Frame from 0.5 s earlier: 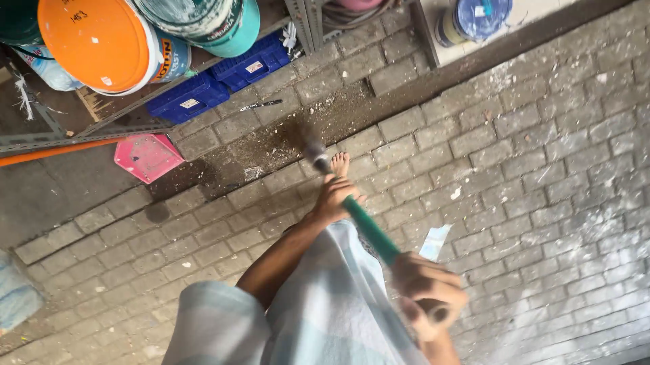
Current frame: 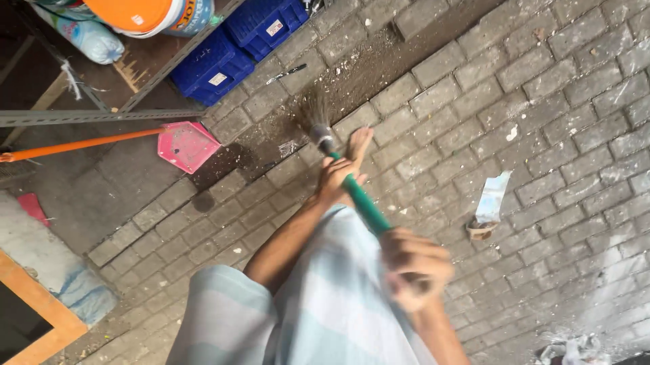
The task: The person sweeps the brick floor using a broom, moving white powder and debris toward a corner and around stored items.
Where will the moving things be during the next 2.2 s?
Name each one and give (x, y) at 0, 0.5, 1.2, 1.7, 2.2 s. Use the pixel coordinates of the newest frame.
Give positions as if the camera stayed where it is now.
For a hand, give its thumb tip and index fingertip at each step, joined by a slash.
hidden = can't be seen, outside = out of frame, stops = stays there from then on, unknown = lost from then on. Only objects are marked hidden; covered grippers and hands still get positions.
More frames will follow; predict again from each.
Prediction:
green-handled broom: (353, 189) (290, 226) (258, 230) (228, 238) (328, 161)
left hand: (363, 178)/(353, 178) (308, 211)/(300, 208) (286, 212)/(278, 210) (261, 221)/(255, 214) (338, 154)/(336, 148)
right hand: (384, 274)/(391, 272) (289, 309)/(301, 309) (248, 319)/(262, 316) (231, 298)/(246, 297) (331, 204)/(333, 213)

